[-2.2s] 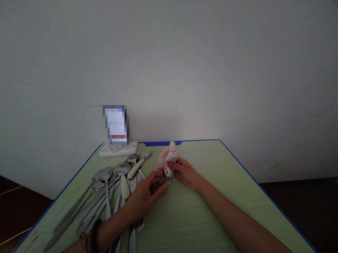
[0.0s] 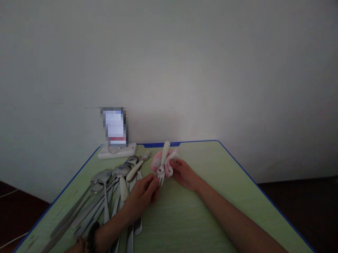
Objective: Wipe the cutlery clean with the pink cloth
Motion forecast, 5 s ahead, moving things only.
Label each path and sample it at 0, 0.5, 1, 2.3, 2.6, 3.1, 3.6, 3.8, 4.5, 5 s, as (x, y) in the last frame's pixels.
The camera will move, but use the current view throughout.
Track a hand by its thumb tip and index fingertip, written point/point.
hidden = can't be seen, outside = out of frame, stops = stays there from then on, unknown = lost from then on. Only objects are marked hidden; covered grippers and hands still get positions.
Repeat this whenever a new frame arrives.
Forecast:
small fork with cream handle: (163, 162) (169, 170) (161, 163) (146, 172) (152, 175) (158, 176) (168, 170) (169, 169) (168, 172) (165, 169)
pink and white cloth: (165, 162) (175, 156) (175, 156) (169, 158) (167, 156) (166, 161) (171, 156) (172, 155) (170, 156) (163, 166)
left hand: (160, 177)/(157, 192) (162, 187)/(157, 200) (150, 170)/(154, 179) (151, 171)/(155, 174) (155, 174)/(158, 175) (160, 176)/(161, 185) (165, 190)/(167, 190) (166, 190)/(167, 195) (166, 192)/(162, 196) (165, 188)/(162, 198)
right hand: (169, 162)/(166, 164) (175, 152)/(175, 152) (173, 155)/(173, 154) (173, 157)/(171, 154) (172, 156)/(171, 154) (172, 159)/(168, 157) (172, 154)/(172, 154) (174, 152)/(174, 152) (175, 152)/(170, 155) (168, 166)/(167, 167)

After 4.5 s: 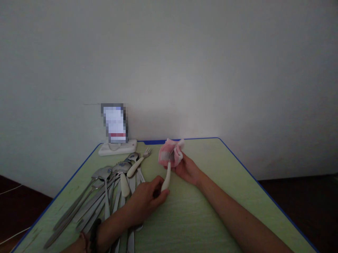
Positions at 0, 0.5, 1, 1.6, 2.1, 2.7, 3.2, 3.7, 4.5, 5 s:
pink and white cloth: (171, 153) (164, 163) (170, 157) (171, 156) (169, 158) (167, 165) (168, 162) (171, 158) stops
left hand: (167, 189)/(163, 193) (165, 184)/(162, 194) (166, 186)/(161, 199) (166, 187)/(160, 197) (166, 184)/(165, 192) (169, 189)/(164, 191) (167, 183)/(163, 191) (164, 183)/(161, 201) (165, 182)/(163, 198) (163, 180)/(165, 185)
right hand: (176, 149)/(170, 152) (169, 163)/(167, 164) (170, 156)/(170, 156) (175, 151)/(171, 154) (175, 150)/(168, 155) (168, 169)/(166, 169) (172, 157)/(169, 161) (172, 155)/(171, 156) (171, 155)/(170, 157) (170, 159)/(171, 155)

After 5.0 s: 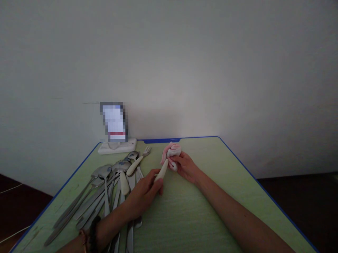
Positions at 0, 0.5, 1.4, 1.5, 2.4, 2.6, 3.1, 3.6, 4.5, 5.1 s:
left hand: (163, 178)/(164, 182) (164, 179)/(164, 192) (164, 185)/(162, 198) (164, 186)/(162, 198) (165, 185)/(161, 183) (166, 185)/(162, 185) (165, 181)/(168, 180) (166, 183)/(167, 167) (165, 191)/(169, 171) (165, 194)/(169, 174)
right hand: (169, 157)/(170, 154) (178, 144)/(174, 146) (169, 159)/(170, 155) (167, 161)/(168, 157) (172, 162)/(171, 157) (176, 154)/(175, 154) (171, 155)/(170, 153) (173, 150)/(171, 152) (170, 156)/(169, 157) (172, 161)/(170, 157)

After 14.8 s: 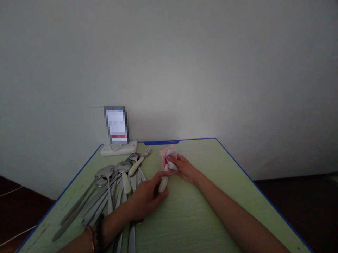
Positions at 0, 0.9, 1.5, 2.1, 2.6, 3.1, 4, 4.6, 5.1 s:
small fork with cream handle: (166, 169) (166, 169) (164, 170) (167, 169) (166, 171) (166, 171) (162, 164) (160, 163) (160, 159)
pink and white cloth: (169, 157) (168, 159) (169, 158) (169, 157) (169, 158) (169, 159) (169, 155) (167, 153) (165, 152)
left hand: (165, 191)/(170, 176) (165, 192)/(169, 176) (165, 190)/(168, 176) (165, 190)/(169, 176) (166, 191)/(169, 179) (165, 190)/(169, 179) (160, 174)/(163, 167) (156, 169)/(155, 170) (154, 167)/(153, 171)
right hand: (168, 156)/(167, 161) (168, 163)/(166, 159) unknown

